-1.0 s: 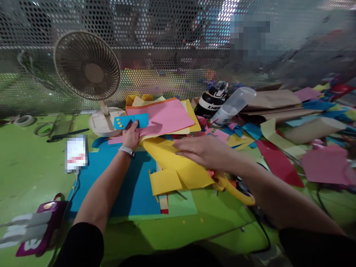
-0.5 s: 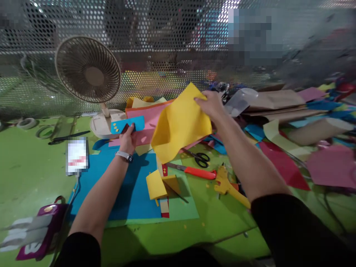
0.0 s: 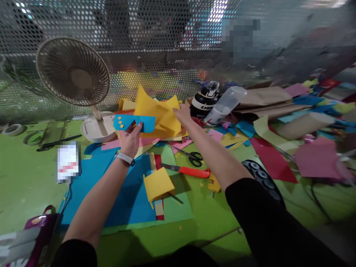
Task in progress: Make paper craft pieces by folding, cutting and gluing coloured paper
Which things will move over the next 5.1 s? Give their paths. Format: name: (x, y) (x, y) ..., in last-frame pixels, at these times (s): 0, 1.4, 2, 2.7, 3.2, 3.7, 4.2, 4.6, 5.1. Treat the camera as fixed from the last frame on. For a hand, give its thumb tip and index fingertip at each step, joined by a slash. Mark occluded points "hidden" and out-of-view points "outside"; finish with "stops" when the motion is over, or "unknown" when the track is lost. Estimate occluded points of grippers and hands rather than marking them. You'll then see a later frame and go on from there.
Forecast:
blue paper strip with yellow diamonds: (134, 124) (123, 131) (121, 149) (118, 171) (109, 171) (98, 174) (110, 179) (117, 180) (123, 180)
large yellow paper sheet: (157, 117) (167, 115) stops
clear plastic bottle with white label: (227, 105) (173, 132) (178, 138) stops
yellow glue gun: (214, 183) (214, 183) (214, 183) (214, 183) (214, 183) (222, 181) (204, 170) (168, 185) (174, 189)
left hand: (142, 122)/(137, 121) (131, 130)/(127, 129) (128, 149)/(122, 146) (129, 174)/(123, 168) (123, 169)/(117, 166) (113, 171)/(107, 171) (125, 181)/(119, 179) (129, 182)/(125, 180) (136, 184)/(132, 181)
right hand: (175, 109)/(174, 108) (162, 129)/(173, 109) (196, 150)/(195, 150) (192, 167)/(192, 167) (225, 167)/(225, 166) (230, 192)/(227, 183) (200, 190)/(198, 177) (160, 207)/(162, 192) (169, 209)/(170, 200)

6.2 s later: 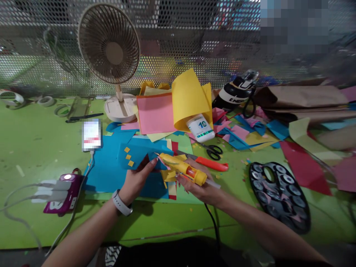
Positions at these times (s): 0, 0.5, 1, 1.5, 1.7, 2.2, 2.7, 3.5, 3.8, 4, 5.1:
blue paper strip with yellow diamonds: (143, 154) (143, 153) (143, 153) (143, 153) (143, 153) (136, 152) (130, 151) (114, 148) (147, 151) stops
yellow glue gun: (183, 168) (183, 167) (183, 167) (183, 167) (183, 167) (199, 172) (239, 165) (257, 172) stops
metal tweezers: (184, 174) (184, 174) (184, 174) (184, 174) (184, 174) (184, 174) (184, 174) (180, 171) (197, 165) (213, 156) (226, 142)
left hand: (157, 161)/(153, 158) (157, 162)/(154, 157) (157, 162)/(153, 160) (157, 162)/(153, 158) (158, 162)/(154, 159) (149, 159)/(144, 152) unknown
right hand: (175, 178)/(182, 177) (174, 175)/(182, 176) (175, 175)/(182, 177) (175, 175)/(183, 177) (174, 175)/(182, 177) (192, 177)/(196, 171) (241, 171)/(239, 163) (184, 181)/(188, 175) (198, 164)/(197, 163) (217, 152)/(214, 148) (216, 137)/(210, 141)

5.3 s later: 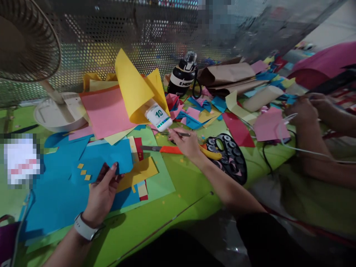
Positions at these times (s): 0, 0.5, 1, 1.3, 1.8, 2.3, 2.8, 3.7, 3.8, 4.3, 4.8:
blue paper strip with yellow diamonds: (104, 162) (103, 163) (103, 163) (103, 163) (103, 163) (103, 162) (103, 165) (105, 173) stops
metal tweezers: (176, 134) (175, 134) (173, 134) (175, 135) (176, 135) (174, 135) (180, 139) (154, 164) (154, 165) (153, 164) (156, 163)
small yellow paper diamond: hidden hidden hidden hidden hidden hidden hidden (108, 168) (116, 164) stops
left hand: (116, 166)/(110, 166) (116, 167)/(110, 167) (116, 166)/(110, 166) (116, 166)/(111, 166) (116, 166)/(111, 166) (116, 166)/(110, 167) (116, 168)/(112, 168) (120, 172)/(118, 164) stops
right hand: (169, 131)/(167, 135) (168, 132)/(166, 136) (167, 134)/(163, 133) (171, 133)/(166, 132) (171, 134)/(167, 134) (170, 136)/(164, 131) (171, 137)/(166, 132) (136, 166)/(125, 160) (136, 166)/(124, 160) (134, 166)/(124, 161) (138, 164)/(127, 158)

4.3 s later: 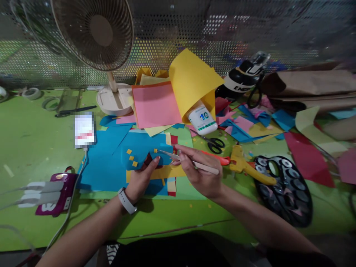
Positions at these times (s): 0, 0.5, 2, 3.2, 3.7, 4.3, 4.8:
metal tweezers: (190, 161) (195, 161) (183, 156) (219, 135) (221, 140) (221, 137) (220, 137)
right hand: (180, 155)/(172, 148) (184, 154)/(176, 146) (169, 155)/(166, 146) (215, 136)/(200, 124) (211, 136)/(213, 143) (209, 134)/(207, 135) (209, 134)/(206, 137)

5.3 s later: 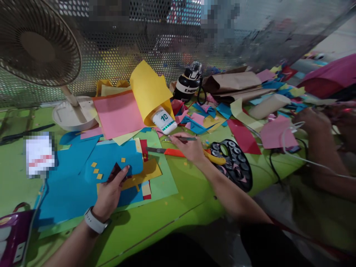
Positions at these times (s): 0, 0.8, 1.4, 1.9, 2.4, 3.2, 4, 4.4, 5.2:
yellow glue gun: (212, 157) (200, 151) (208, 153) (153, 172) (154, 172) (154, 172) (155, 172) (154, 174) (222, 152)
metal tweezers: (181, 139) (178, 171) stops
left hand: (128, 168)/(122, 166) (128, 168)/(122, 164) (129, 172)/(127, 165) (132, 172)/(130, 169) (133, 172)/(132, 168) (133, 173)/(132, 168) (133, 173)/(132, 171) (134, 173)/(133, 170) (130, 171)/(128, 165)
right hand: (171, 137)/(170, 139) (202, 159)/(194, 145) (195, 157)/(194, 157) (150, 179)/(160, 179) (151, 180)/(162, 179) (150, 181)/(161, 179) (150, 181)/(163, 179) (150, 181)/(164, 181) (217, 158)/(221, 148)

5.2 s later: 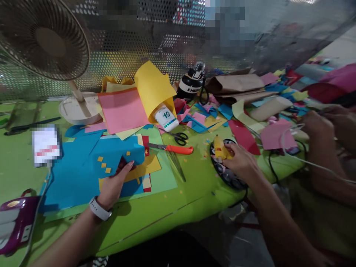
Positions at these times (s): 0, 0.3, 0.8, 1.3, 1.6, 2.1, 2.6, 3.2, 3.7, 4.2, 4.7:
metal tweezers: (178, 166) (178, 166) (178, 169) (166, 167) (178, 151) (179, 131) (181, 132) (182, 131) (161, 145) (155, 150) (156, 151)
right hand: (217, 156)/(221, 147) (225, 160)/(226, 154) (179, 169)/(174, 171) (175, 159)/(163, 160) (177, 152)/(172, 151) (172, 134)/(173, 135) (170, 133)/(170, 135) (173, 131)/(172, 133) (149, 149)/(149, 151) (144, 153)/(142, 156) (143, 154)/(141, 156)

